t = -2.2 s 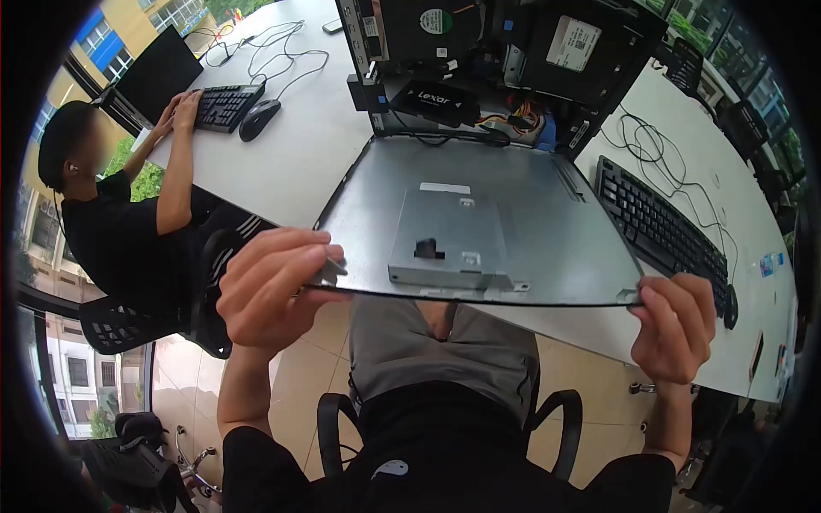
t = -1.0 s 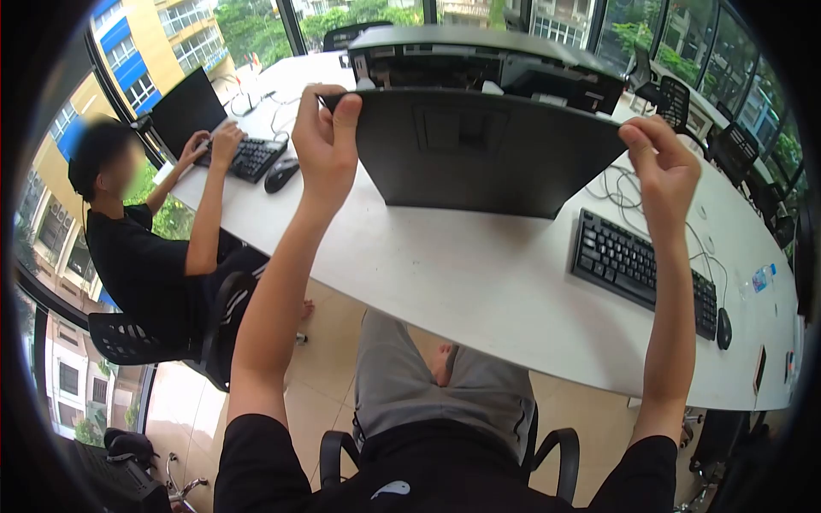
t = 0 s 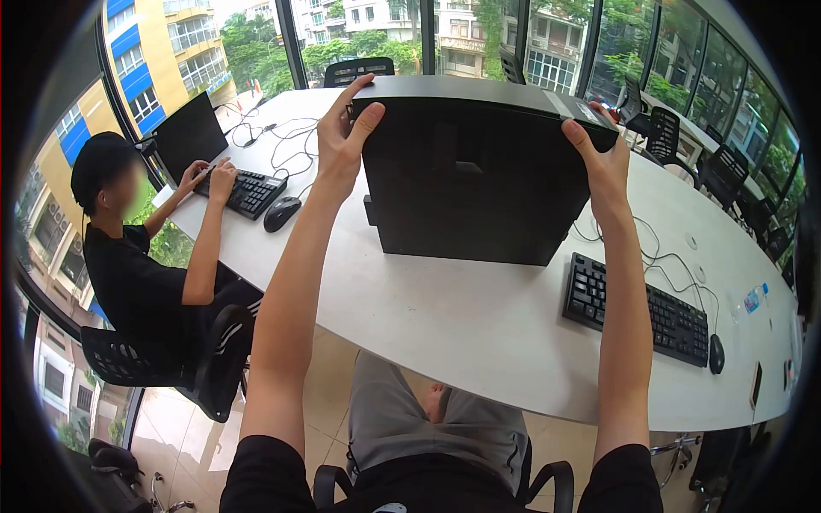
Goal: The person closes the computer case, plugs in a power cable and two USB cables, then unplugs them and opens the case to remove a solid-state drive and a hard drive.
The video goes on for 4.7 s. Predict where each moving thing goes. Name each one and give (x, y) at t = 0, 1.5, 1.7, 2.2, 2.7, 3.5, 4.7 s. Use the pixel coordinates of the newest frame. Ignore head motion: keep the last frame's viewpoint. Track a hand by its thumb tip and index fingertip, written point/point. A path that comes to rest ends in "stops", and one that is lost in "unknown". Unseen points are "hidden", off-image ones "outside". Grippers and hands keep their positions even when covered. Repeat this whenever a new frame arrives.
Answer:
black desktop computer case: (475, 160) (456, 221) (449, 220) (396, 210) (390, 203) (417, 178) (397, 177)
black power cable: hidden hidden hidden (489, 185) (489, 185) (462, 184) (476, 198)
left hand: (380, 101)/(375, 77) (402, 221)/(404, 211) (392, 222)/(402, 219) (322, 83)/(323, 75) (441, 108)/(403, 98) (443, 118)/(413, 76) (438, 118)/(386, 80)
right hand: (566, 120)/(587, 103) (559, 326)/(593, 238) (506, 346)/(526, 270) (448, 397)/(455, 313) (465, 350)/(444, 321) (466, 189)/(455, 186) (478, 208)/(477, 211)

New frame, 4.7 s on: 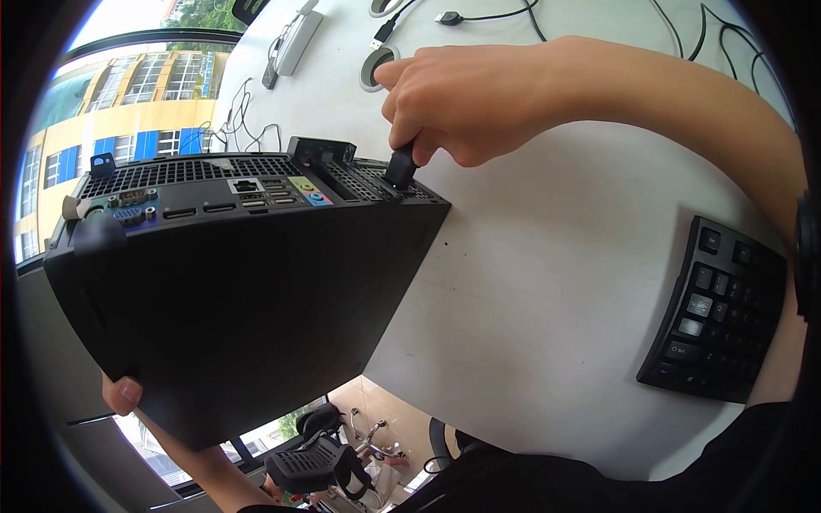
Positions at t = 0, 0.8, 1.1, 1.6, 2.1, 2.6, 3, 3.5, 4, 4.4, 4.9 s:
black desktop computer case: (244, 282) (229, 298) (203, 330) (195, 353) (203, 356) (209, 310) (226, 291) (226, 290) (219, 298) (215, 297) (207, 300)
black power cable: (402, 167) (387, 177) (381, 186) (388, 159) stops
black USB cable with thick plug: (398, 15) (398, 15) (398, 15) (378, 30) (319, 20) (295, 153) (288, 151) (260, 167) (280, 174) (347, 78) (347, 78)
black USB cable with thin cord: (468, 18) (468, 18) (468, 18) (468, 18) (468, 18) hidden hidden hidden hidden hidden (420, 141)
left hand: (139, 410)/(104, 260) (134, 394)/(106, 250) (118, 398)/(95, 206) (129, 394)/(91, 206) (125, 397)/(93, 204) (123, 379)/(93, 218) (129, 371)/(108, 246) (132, 372)/(106, 244) (128, 371)/(96, 232) (123, 373)/(95, 222) (118, 371)/(95, 217)
right hand: (445, 139)/(446, 145) (430, 160)/(435, 165) (421, 166)/(431, 167) (379, 20)/(376, 14) (336, 9)/(332, 12) (326, 122)/(320, 127) (338, 114)/(333, 123) (296, 132)/(314, 137) (297, 130)/(289, 152) (280, 86)/(295, 80) (456, 108)/(460, 124)

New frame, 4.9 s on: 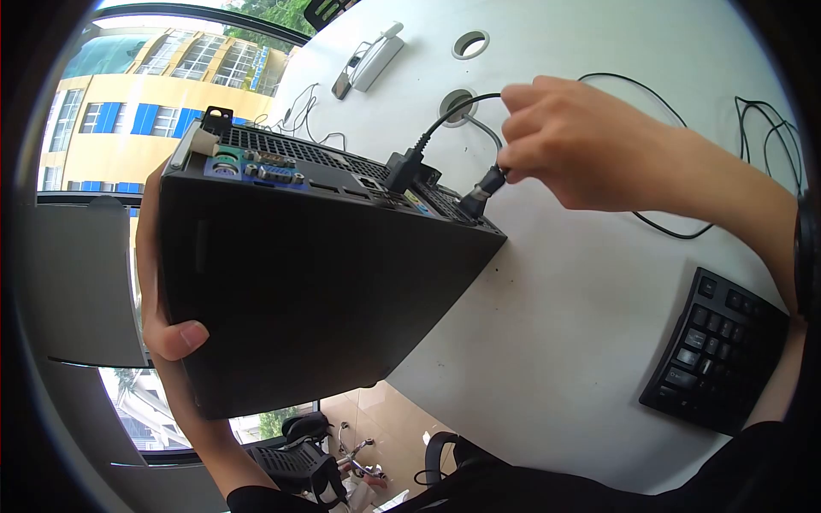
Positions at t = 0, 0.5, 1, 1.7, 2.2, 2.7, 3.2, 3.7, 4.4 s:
black desktop computer case: (314, 269) (314, 274) (315, 272) (310, 274) (283, 299) (292, 352) (294, 366) (271, 386) (271, 367)
black power cable: (491, 144) (491, 144) (491, 144) (491, 144) (491, 144) (491, 144) (491, 144) (491, 144) (491, 179)
black USB cable with thin cord: (493, 181) (420, 187) (424, 189) (406, 197) (434, 160) (513, 77) stops
left hand: (201, 312)/(183, 166) (208, 356)/(188, 193) (200, 317)/(172, 182) (205, 316)/(192, 181) (192, 331)/(191, 146) (201, 313)/(186, 159) (204, 351)/(178, 243) (177, 406)/(158, 339) (341, 378)/(281, 343)
right hand: (532, 162)/(532, 175) (470, 162)/(475, 161) (504, 149)/(511, 152) (478, 157)/(460, 171) (450, 141)/(441, 135) (521, 324)/(505, 283) (509, 375)/(525, 322) (483, 189)/(499, 189) (470, 197)/(485, 215)

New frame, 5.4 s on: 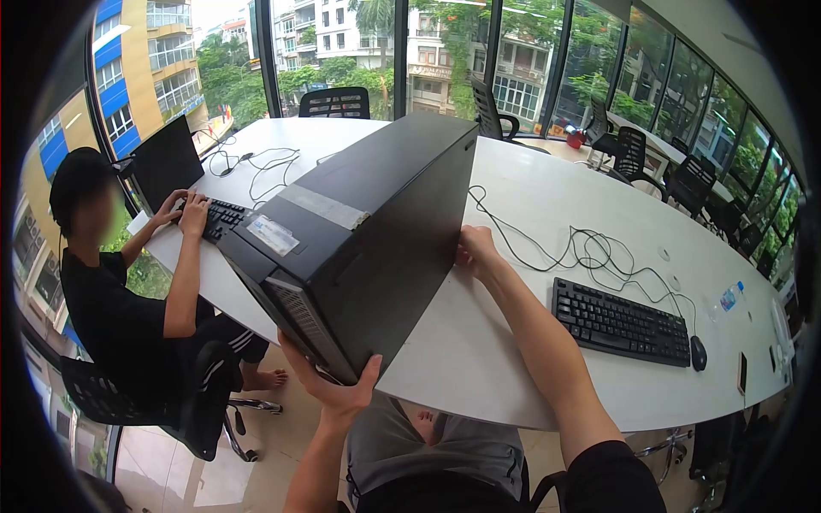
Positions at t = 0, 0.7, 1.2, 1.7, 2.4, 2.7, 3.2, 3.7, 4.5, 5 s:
black desktop computer case: (359, 237) (357, 239) (381, 242) (409, 245) (431, 246) (418, 245) (417, 241) (426, 240) (417, 243) (393, 246)
black USB cable with thick plug: (480, 203) (480, 203) (480, 203) (480, 203) (480, 203) (480, 203) (480, 203) (480, 203) (468, 187) (511, 224)
black USB cable with thin cord: (482, 190) (482, 190) (482, 190) (476, 188) (490, 189) (492, 189) (496, 190) (495, 214) (526, 211) (526, 211)
left hand: (372, 361)/(281, 330) (371, 364)/(284, 339) (362, 356)/(289, 330) (362, 353)/(297, 322) (365, 356)/(307, 323) (360, 358)/(302, 324) (360, 357)/(303, 324) (367, 357)/(318, 324) (362, 359)/(314, 329) (343, 363)/(302, 335)
right hand: (450, 231)/(459, 239) (455, 227)/(461, 236) (457, 227)/(464, 229) (464, 188)/(465, 211) (466, 193)/(469, 199) (466, 191)/(469, 197) (470, 189)/(467, 198) (493, 203)/(493, 214) (459, 184)/(457, 202) (457, 191)/(465, 201)

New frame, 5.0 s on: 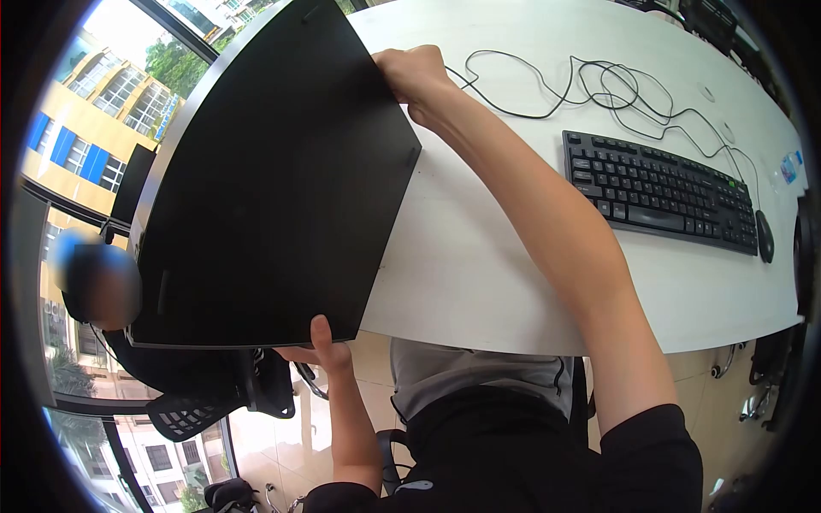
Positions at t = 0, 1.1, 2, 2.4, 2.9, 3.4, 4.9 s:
black desktop computer case: (276, 186) (270, 198) (267, 183) (267, 186) (268, 190) (273, 207) (372, 125)
black USB cable with thick plug: (457, 76) (427, 78) (473, 48) (473, 36) (464, 68) (464, 68) hidden
black USB cable with thin cord: (481, 53) (481, 53) (524, 40) (512, 27) (447, 38) (384, 55) hidden
left hand: (312, 317)/(266, 303) (321, 317)/(261, 305) (319, 313)/(260, 302) (319, 314)/(260, 306) (322, 314)/(257, 304) (354, 308)/(257, 333) (218, 129)/(237, 122)
right hand: (367, 65)/(381, 72) (495, 64)/(509, 59) (535, 51)/(538, 44) (526, 43)/(526, 38) (457, 51)/(463, 50) (355, 349)/(343, 206) (539, 159)/(530, 106)

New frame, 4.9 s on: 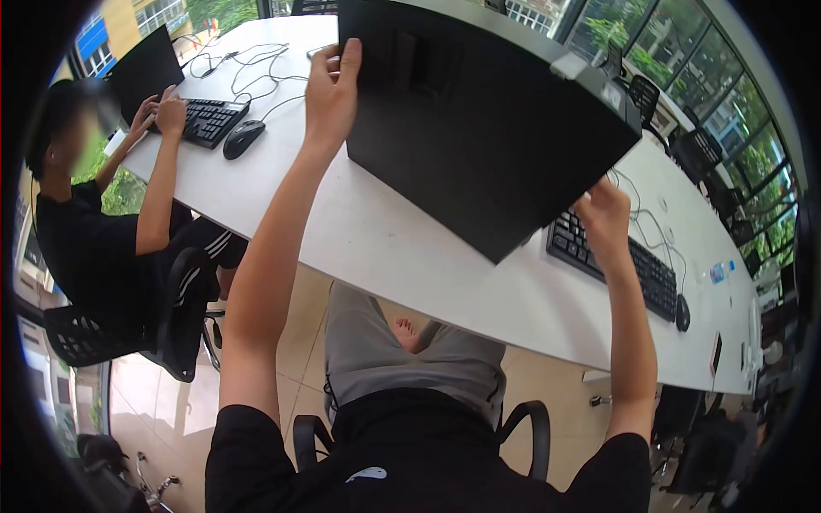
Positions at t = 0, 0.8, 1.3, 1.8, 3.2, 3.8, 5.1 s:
black computer side panel: (468, 135) (474, 111) (481, 107) (491, 108) (463, 256) (461, 257) (485, 267)
black desktop computer case: (481, 122) (482, 97) (487, 103) (487, 103) (487, 103) (487, 103) (488, 90)
left hand: (355, 42)/(340, 50) (400, 84)/(364, 68) (471, 70)/(355, 6) (463, 70)/(360, 4) (403, 291)/(355, 292) (397, 317)/(360, 315) (540, 107)/(498, 62)
right hand: (562, 195)/(565, 162) (569, 130)/(563, 122) (590, 112)/(603, 88) (602, 107)/(619, 86) (562, 328)/(564, 302) (556, 218)/(564, 204) (579, 127)/(587, 117)

